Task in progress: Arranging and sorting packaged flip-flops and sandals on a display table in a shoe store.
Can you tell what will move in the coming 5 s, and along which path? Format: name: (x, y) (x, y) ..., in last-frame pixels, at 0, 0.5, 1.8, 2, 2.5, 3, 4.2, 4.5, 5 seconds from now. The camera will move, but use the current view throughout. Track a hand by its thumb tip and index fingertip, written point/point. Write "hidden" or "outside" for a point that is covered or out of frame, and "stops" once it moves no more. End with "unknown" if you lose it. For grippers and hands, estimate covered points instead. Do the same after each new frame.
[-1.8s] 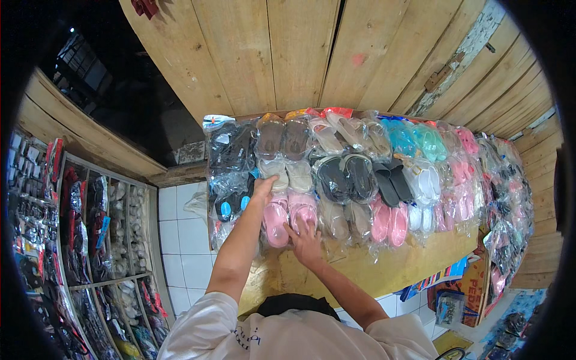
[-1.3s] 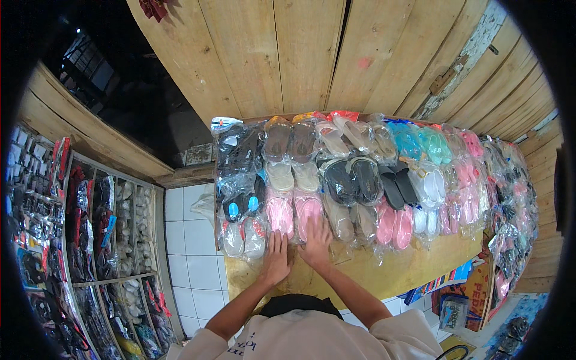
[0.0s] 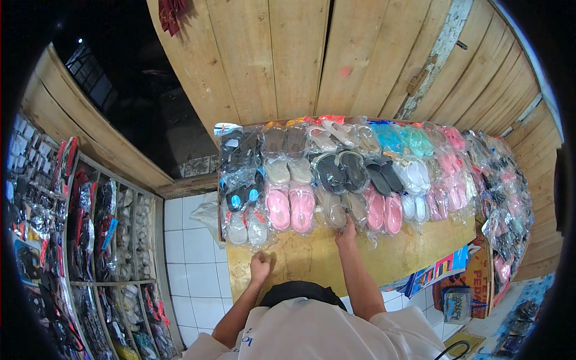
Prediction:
packaged pink strap sandals: hidden hidden hidden hidden (332, 356) (332, 356) (321, 355) (327, 357) (320, 359)
left hand: (268, 258)/(265, 250) (259, 236)/(259, 234) (242, 241)/(238, 235) (252, 273)/(253, 273) (267, 316)/(266, 316) (309, 345)/(307, 343) (374, 343)/(373, 339) (375, 351)/(379, 346) (335, 351)/(332, 345)
right hand: (346, 215)/(346, 215) (345, 218)/(342, 217) (283, 229)/(289, 230) (290, 266)/(289, 273) (294, 358)/(290, 357) outside outside (347, 357)/(347, 357) (327, 358)/(334, 358)

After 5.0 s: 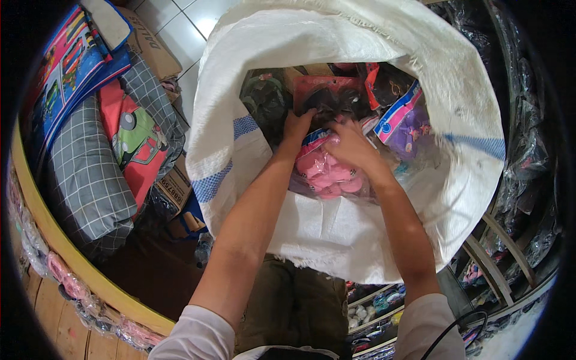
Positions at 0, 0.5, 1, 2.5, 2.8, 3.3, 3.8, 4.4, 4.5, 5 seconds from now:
packaged pink strap sandals: (329, 169) (338, 163) (325, 161) (379, 331) outside (160, 339) (142, 331) stops
black patterned flip-flops in red pack: (326, 97) (331, 101) (302, 127) outside outside outside (216, 353) (203, 349) (202, 345) (201, 344)
left hand: (313, 109)/(304, 113) (293, 97)/(286, 86) (233, 92)/(233, 83) outside/(198, 336) outside/(189, 352) (229, 354)/(220, 344) (247, 332)/(244, 326) (222, 327)/(220, 330) (221, 327)/(220, 330) (226, 332)/(226, 334)
right hand: (328, 144)/(330, 118) (364, 157)/(363, 148) (330, 166)/(351, 134) (423, 282)/(400, 252) outside/(222, 357) (158, 317)/(154, 307) (167, 327)/(162, 317) (173, 336)/(174, 330) (173, 337)/(173, 331) (188, 311)/(176, 306)

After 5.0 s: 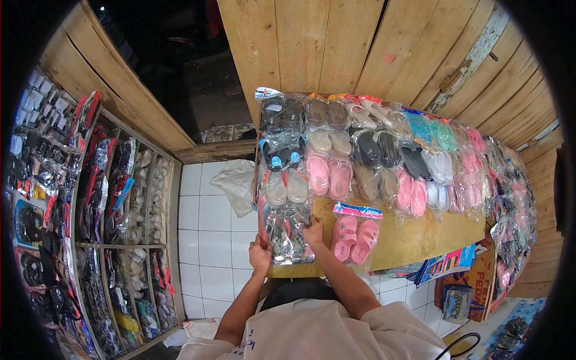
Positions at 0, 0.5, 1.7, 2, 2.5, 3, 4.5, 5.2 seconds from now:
packaged pink strap sandals: (355, 238) (353, 238) (348, 217) (350, 216) (346, 230) (339, 218) (331, 210) (338, 210)
left hand: (271, 246)/(258, 233) (309, 258)/(311, 243) (338, 233)/(336, 229) (335, 229)/(334, 223) (318, 225)/(321, 221) (324, 183)/(326, 186) (328, 246)/(330, 227) (299, 287)/(298, 286)
right hand: (302, 225)/(310, 215) (342, 238)/(350, 232) (357, 233)/(352, 228) (360, 230)/(350, 224) (359, 235)/(349, 231) (346, 221)/(341, 216) (348, 197)/(352, 180) (324, 311)/(324, 310)

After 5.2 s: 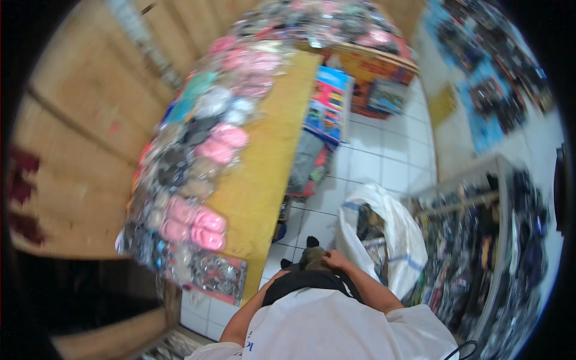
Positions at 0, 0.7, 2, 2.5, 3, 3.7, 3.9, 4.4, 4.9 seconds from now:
packaged dark green flip-flops: hidden (371, 226) (367, 236) (371, 232) (366, 227) (354, 223) (360, 226) (377, 230) (323, 207)
packaged light blue sandals: hidden hidden (351, 251) (354, 249) (353, 248) (360, 241) (371, 254) (400, 259) (379, 218)
left hand: (288, 274)/(289, 274) (363, 246)/(365, 243) (362, 235)/(356, 230) (366, 223)/(365, 223) (362, 217)/(361, 218) (347, 218)/(347, 216) (349, 225)/(349, 220) (357, 251)/(359, 243) (311, 243)/(315, 229)
right hand: (322, 259)/(325, 257) (372, 252)/(369, 254) (369, 244)/(368, 244) (362, 241)/(364, 240) (350, 254)/(352, 252) (356, 247)/(357, 246) (378, 259)/(372, 259) (410, 269)/(401, 264) (395, 223)/(382, 218)

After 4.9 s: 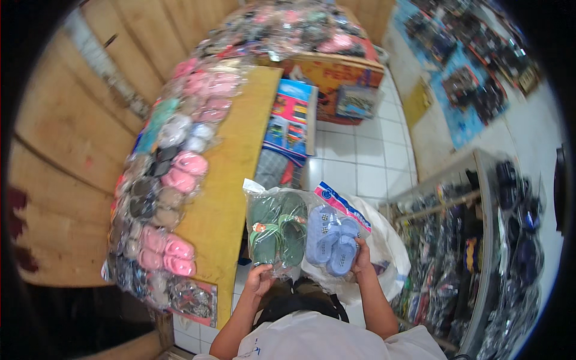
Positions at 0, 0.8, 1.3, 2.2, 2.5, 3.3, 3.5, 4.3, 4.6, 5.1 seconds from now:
packaged dark green flip-flops: (276, 230) (208, 246) (200, 227) (201, 224) (203, 219) (191, 220) stops
packaged light blue sandals: (334, 237) (225, 200) (212, 184) (212, 184) (212, 184) (212, 184) (212, 184) (214, 172) (230, 168) (211, 175)
packaged tan flip-flops: (168, 207) (168, 207) (168, 207) (176, 216) (174, 206) (165, 207) stops
left hand: (269, 266)/(273, 252) (226, 265)/(230, 258) (225, 238)/(226, 233) (178, 218)/(182, 228) (172, 217)/(177, 222) (216, 226)/(210, 232) (215, 224)/(210, 231) (221, 196)/(224, 201) (204, 190)/(212, 189) (195, 181)/(198, 179)
right hand: (356, 238)/(343, 234) (236, 184)/(234, 191) (219, 210)/(229, 210) (218, 221)/(217, 219) (220, 220)/(220, 217) (207, 215)/(201, 202) (210, 204)/(203, 196) (230, 174)/(225, 165) (249, 168)/(244, 161) (222, 173)/(219, 171)

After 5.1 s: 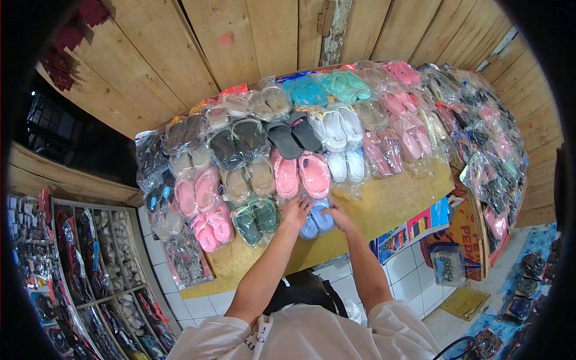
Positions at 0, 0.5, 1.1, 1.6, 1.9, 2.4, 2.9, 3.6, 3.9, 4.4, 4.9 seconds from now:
packaged light blue sandals: (316, 218) (302, 214) (301, 215) (297, 212) (304, 213) stops
packaged beige flip-flops with white label: hidden hidden hidden hidden hidden hidden (302, 340) (300, 344) (302, 346) (313, 339) (315, 336)
left hand: (298, 193)/(302, 191) (311, 242)/(299, 220) (298, 252)/(306, 224) (303, 254)/(305, 228) (303, 249)/(302, 228) (298, 297)/(301, 291) (267, 317)/(269, 312) (288, 339)/(287, 331) (301, 342)/(301, 335) (304, 330)/(302, 327) (311, 327)/(310, 322)
right hand: (323, 213)/(324, 202) (316, 212)/(328, 198) (317, 202)/(332, 182) (316, 213)/(322, 194) (318, 222)/(328, 210) (300, 294)/(302, 292) (270, 333)/(270, 331) outside (300, 352)/(300, 356) (302, 338)/(298, 336) (288, 359)/outside

